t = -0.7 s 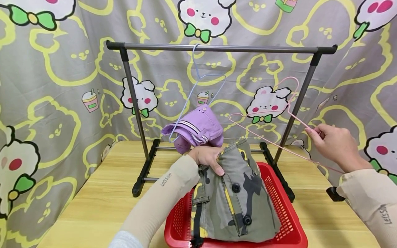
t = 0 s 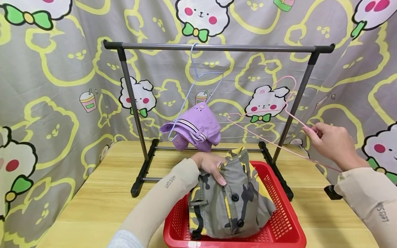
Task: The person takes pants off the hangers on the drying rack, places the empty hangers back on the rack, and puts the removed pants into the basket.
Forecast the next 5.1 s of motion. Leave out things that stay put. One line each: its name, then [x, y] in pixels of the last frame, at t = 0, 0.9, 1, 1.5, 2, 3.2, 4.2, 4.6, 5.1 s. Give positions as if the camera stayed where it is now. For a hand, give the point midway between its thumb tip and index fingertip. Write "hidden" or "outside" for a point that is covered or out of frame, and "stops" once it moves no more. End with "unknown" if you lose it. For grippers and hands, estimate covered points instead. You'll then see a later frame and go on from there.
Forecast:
camouflage pants: [230, 197] [228, 196] [227, 196] [229, 199] [230, 199] [233, 207] [233, 207] [233, 206] [230, 205]
left hand: [230, 185] [228, 174] [228, 171] [239, 164] [239, 167] [240, 181] [237, 184] [235, 181] [223, 168]

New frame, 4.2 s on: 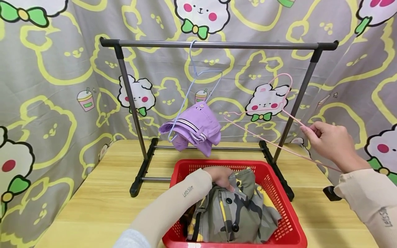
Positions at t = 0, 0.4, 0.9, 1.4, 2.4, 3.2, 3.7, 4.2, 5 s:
pink hanger: [283, 125] [282, 126] [283, 125] [283, 124] [284, 121] [285, 112] [289, 103] [292, 96] [291, 91]
left hand: [237, 184] [235, 181] [223, 168] [210, 172] [184, 163] [136, 116] [136, 115] [135, 119] [135, 119]
right hand: [310, 134] [308, 134] [310, 133] [310, 132] [311, 129] [313, 120] [319, 110] [323, 104] [319, 97]

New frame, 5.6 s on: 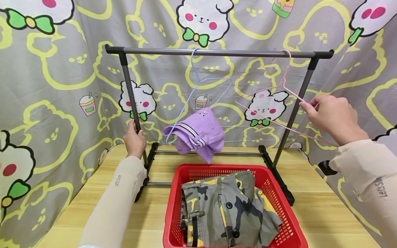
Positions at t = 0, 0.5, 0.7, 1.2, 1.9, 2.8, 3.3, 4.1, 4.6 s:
pink hanger: [283, 103] [281, 104] [278, 107] [271, 102] stops
right hand: [306, 107] [301, 112] [300, 114] [303, 115] [303, 106] [293, 112] stops

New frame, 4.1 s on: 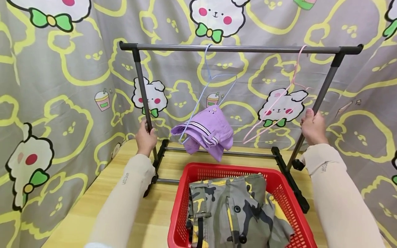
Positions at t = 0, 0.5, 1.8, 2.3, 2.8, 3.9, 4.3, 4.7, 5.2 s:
purple pants: [205, 132] [205, 132] [205, 132] [205, 132] [210, 133] [200, 136] stops
left hand: [150, 123] [150, 116] [181, 107] [194, 113] [197, 125] [177, 119] [173, 118] [173, 116] [171, 113]

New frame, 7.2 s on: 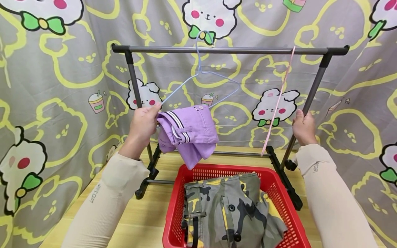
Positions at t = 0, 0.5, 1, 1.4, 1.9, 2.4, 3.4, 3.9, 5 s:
blue hanger: [200, 87] [202, 91] [207, 97] [208, 99] [208, 102] [208, 103] [207, 103] [207, 105] [208, 108]
purple pants: [189, 133] [189, 137] [191, 142] [191, 145] [189, 147] [188, 146] stops
left hand: [156, 111] [156, 113] [157, 116] [160, 119] [159, 121] [159, 121] [163, 120] [161, 121] [158, 123]
right hand: [301, 113] [301, 113] [301, 113] [301, 113] [300, 114] [298, 114] [299, 116] [298, 118] [307, 120]

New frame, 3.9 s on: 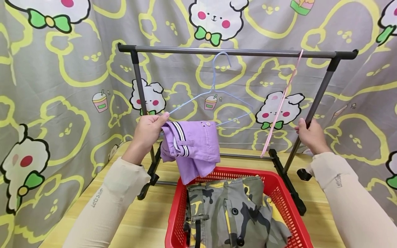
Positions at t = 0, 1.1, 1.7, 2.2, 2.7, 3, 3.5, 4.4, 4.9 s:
blue hanger: [213, 106] [213, 109] [214, 110] [216, 110] [216, 110] [215, 111] [215, 111] [219, 110] [222, 111]
purple pants: [191, 148] [191, 150] [191, 151] [193, 151] [192, 151] [191, 152] [191, 152] [195, 152] [198, 152]
right hand: [303, 121] [313, 124] [304, 126] [287, 132] [272, 140] [265, 142] [253, 145] [234, 141] [228, 137]

